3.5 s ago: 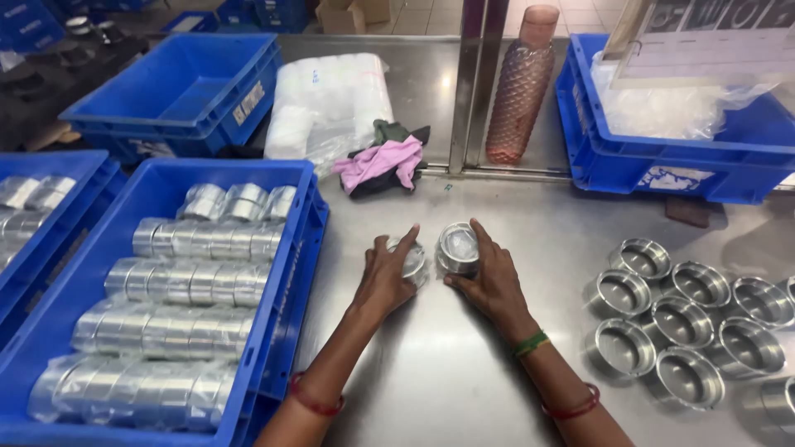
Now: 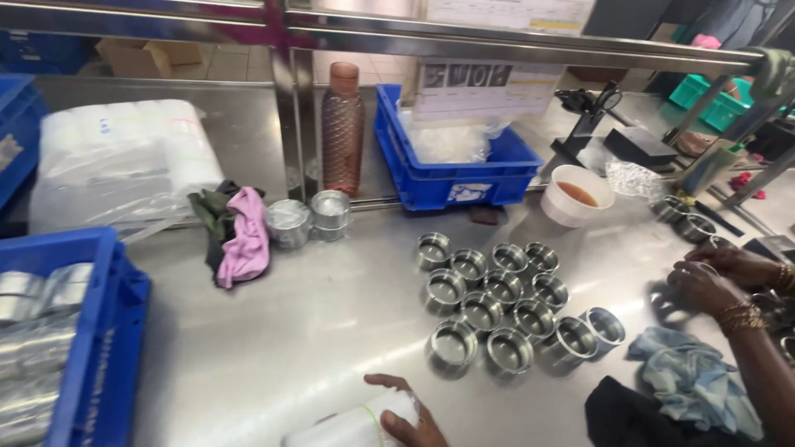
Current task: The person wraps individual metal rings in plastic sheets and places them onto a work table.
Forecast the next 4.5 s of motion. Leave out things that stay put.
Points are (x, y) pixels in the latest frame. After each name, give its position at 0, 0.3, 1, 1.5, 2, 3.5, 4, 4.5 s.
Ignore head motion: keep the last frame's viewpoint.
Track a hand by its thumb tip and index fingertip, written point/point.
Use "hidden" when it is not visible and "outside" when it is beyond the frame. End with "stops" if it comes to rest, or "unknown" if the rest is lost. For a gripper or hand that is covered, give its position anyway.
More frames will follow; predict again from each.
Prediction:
thick bundle of plastic sheets: (354, 428) (407, 446) outside outside outside hidden hidden outside
green rubber band: (373, 421) (371, 435) outside outside outside hidden hidden hidden
right hand: (451, 395)/(433, 365) (694, 280)/(677, 282) (670, 268)/(652, 266) outside outside unknown

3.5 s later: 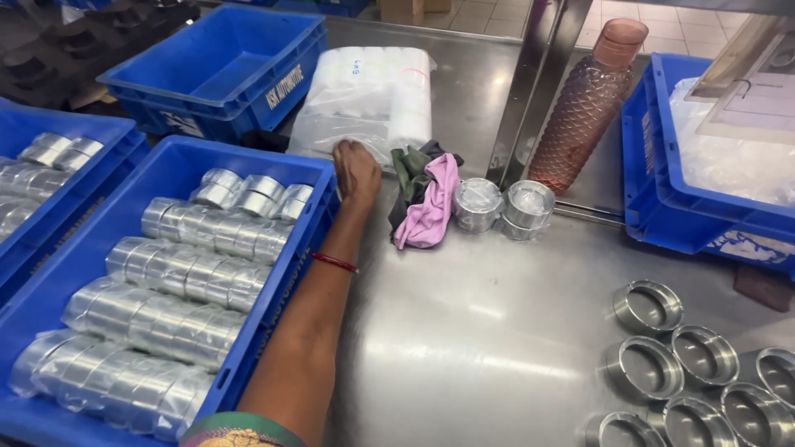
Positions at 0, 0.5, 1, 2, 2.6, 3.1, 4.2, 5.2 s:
left hand: (367, 155)/(358, 147) (343, 133)/(347, 131) (489, 321)/(491, 305) outside outside outside outside/(364, 423) outside/(414, 430)

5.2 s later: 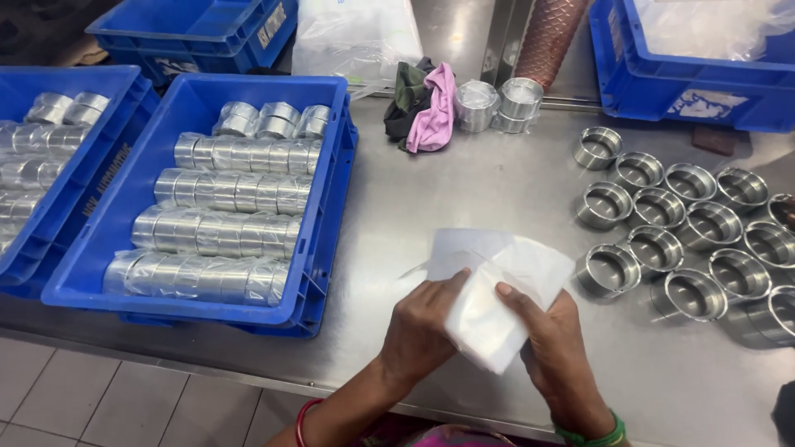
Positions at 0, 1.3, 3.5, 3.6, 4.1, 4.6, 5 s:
thick bundle of plastic sheets: (494, 292) (458, 355) (436, 165) (398, 119) (390, 75) (373, 66) (371, 62)
left hand: (480, 319)/(462, 270) outside/(412, 403) (392, 241)/(383, 228) (401, 250)/(390, 233) (424, 283)/(427, 277) (349, 246)/(357, 236) (384, 154)/(383, 141)
right hand: (507, 288)/(505, 270) (521, 380)/(530, 345) (502, 225)/(500, 205) (452, 165)/(449, 152) (430, 117)/(424, 112) (400, 98)/(405, 79) (380, 93)/(394, 88)

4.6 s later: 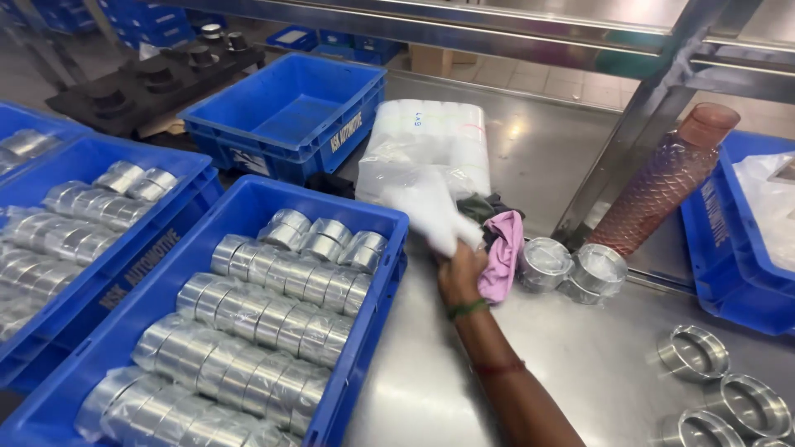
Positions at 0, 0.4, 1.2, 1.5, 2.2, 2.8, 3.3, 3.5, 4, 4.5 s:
thick bundle of plastic sheets: (429, 211) (424, 192) (399, 182) (396, 185) (400, 184) (395, 189) (377, 189) stops
thin stack of clear plastic sheets: hidden hidden hidden hidden hidden hidden (438, 245) (426, 244) (425, 265) (412, 260)
left hand: outside (422, 317)/(424, 299) (441, 336)/(442, 325) (441, 336)/(446, 324) (441, 337)/(449, 328) (446, 345)/(450, 338) (442, 350)/(436, 343) (402, 324)/(392, 321) (393, 405)/(387, 395) (384, 410)/(372, 394)
right hand: (450, 230)/(459, 211) (429, 213)/(444, 209) (417, 193)/(434, 193) (412, 182)/(431, 181) (416, 177)/(429, 171) (419, 197)/(418, 195) (478, 281)/(481, 253) (451, 258)/(464, 239) (426, 249)/(463, 247) (413, 234)/(434, 212)

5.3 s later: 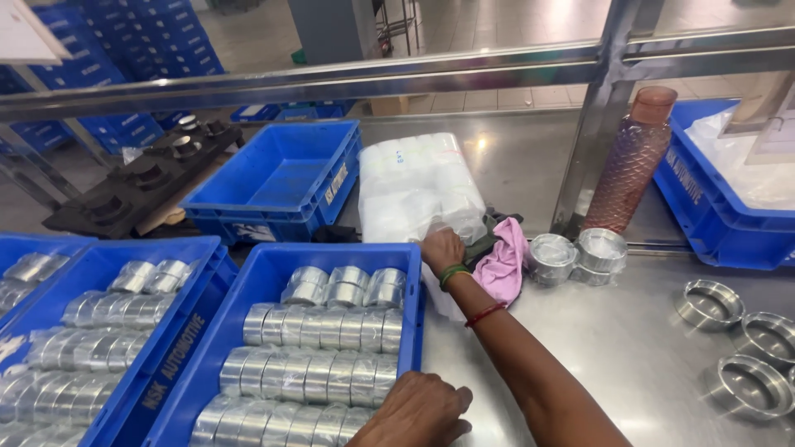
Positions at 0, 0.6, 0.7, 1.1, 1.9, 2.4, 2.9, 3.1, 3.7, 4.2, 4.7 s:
thin stack of clear plastic sheets: (441, 276) (431, 251) (431, 253) (443, 273) outside outside outside outside outside outside outside
left hand: (461, 430)/(445, 417) (456, 436)/(445, 418) (458, 438)/(445, 418) (457, 432)/(451, 407) (426, 335)/(418, 313) outside outside outside outside outside outside
right hand: (417, 238)/(433, 236) (406, 237)/(402, 227) (407, 241)/(405, 238) (424, 226)/(428, 218) (602, 415)/(606, 410) outside/(604, 430) outside outside outside outside outside

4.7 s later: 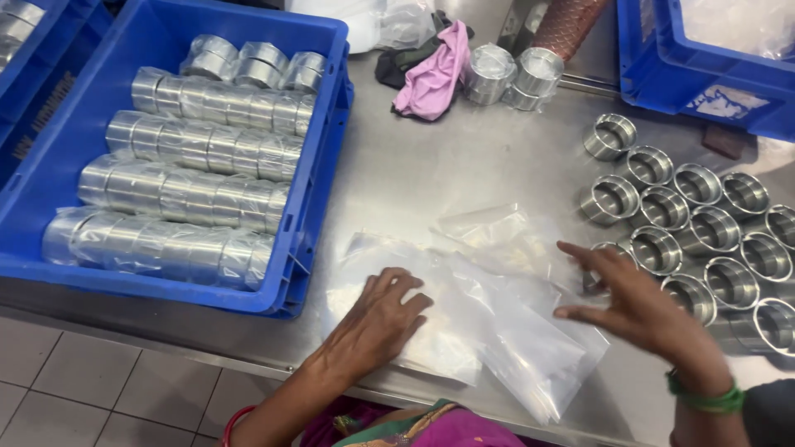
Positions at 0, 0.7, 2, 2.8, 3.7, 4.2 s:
single clear plastic sheet: hidden hidden hidden hidden (454, 151) (516, 217)
left hand: (420, 321)/(425, 303) (440, 334)/(434, 320) (343, 164)/(328, 133) (333, 156)/(330, 117) (448, 129)/(441, 111) (453, 242)/(462, 229)
right hand: (554, 316)/(555, 244) (529, 306)/(530, 302) (503, 283)/(497, 252) (507, 312)/(502, 271) (523, 285)/(536, 277) (568, 220)/(562, 210)

